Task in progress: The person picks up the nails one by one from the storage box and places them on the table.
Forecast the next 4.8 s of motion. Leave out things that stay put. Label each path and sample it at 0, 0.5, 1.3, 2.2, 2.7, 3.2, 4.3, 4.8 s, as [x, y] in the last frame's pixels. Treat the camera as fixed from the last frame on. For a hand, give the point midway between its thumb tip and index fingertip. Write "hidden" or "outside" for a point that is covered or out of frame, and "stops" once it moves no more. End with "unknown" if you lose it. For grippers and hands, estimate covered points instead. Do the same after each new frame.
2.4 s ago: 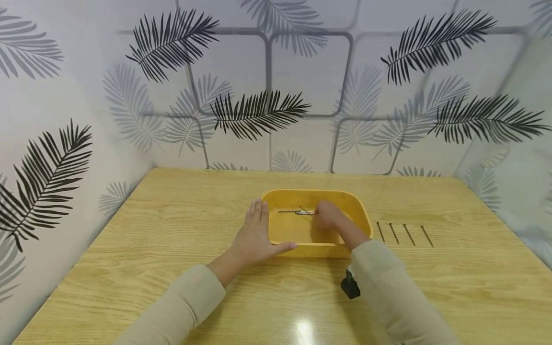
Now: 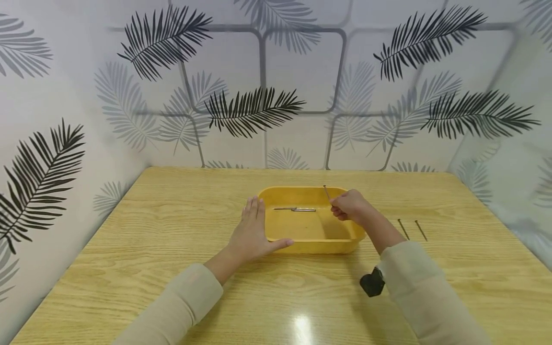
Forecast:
long dark metal nail: [329, 196] [336, 195] [352, 195] [373, 201] [379, 207] [382, 215] [388, 243] [388, 250]
right hand: [327, 202] [333, 202] [347, 201] [366, 206] [371, 212] [373, 220] [382, 247] [385, 255]

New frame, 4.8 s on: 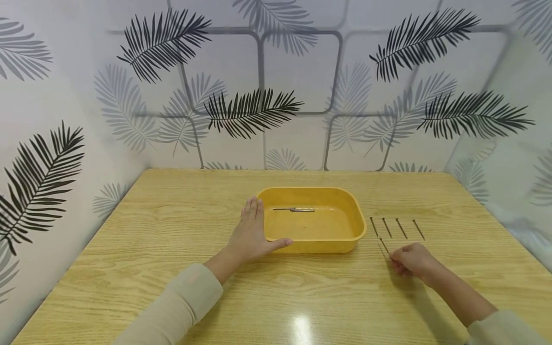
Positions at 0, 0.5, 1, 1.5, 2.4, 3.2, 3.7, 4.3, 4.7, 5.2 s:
right hand: [383, 253] [386, 258] [388, 257] [387, 257] [364, 221] [333, 203] [325, 202] [317, 200] [311, 200] [304, 205]

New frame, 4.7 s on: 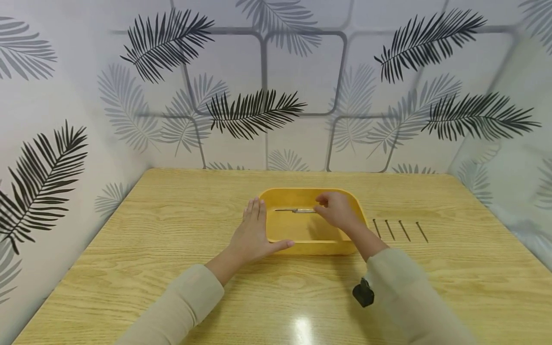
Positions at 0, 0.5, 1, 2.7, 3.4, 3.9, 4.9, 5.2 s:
right hand: [314, 201] [307, 206] [311, 211] [310, 215] [307, 215] [299, 219] [311, 221] [314, 219]

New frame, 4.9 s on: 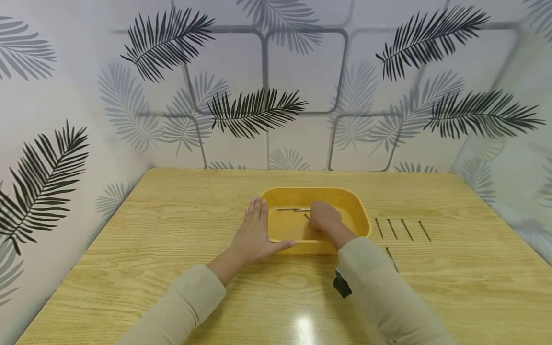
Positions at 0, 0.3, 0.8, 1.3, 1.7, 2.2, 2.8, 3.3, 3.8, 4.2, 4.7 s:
long dark metal nail: [308, 218] [311, 216] [315, 210] [319, 207] [321, 203] [324, 199] [331, 197] [337, 196] [344, 194] [349, 193] [357, 193]
right hand: [313, 220] [316, 218] [323, 215] [323, 214] [322, 209] [325, 205] [331, 204] [336, 203] [342, 201] [347, 200] [353, 200]

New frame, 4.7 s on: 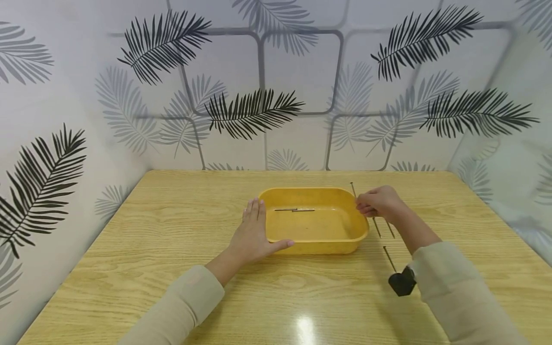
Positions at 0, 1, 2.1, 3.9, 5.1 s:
long dark metal nail: [354, 193] [372, 196] [385, 207] [404, 231] hidden
right hand: [351, 199] [366, 203] [378, 213] [396, 238] unknown

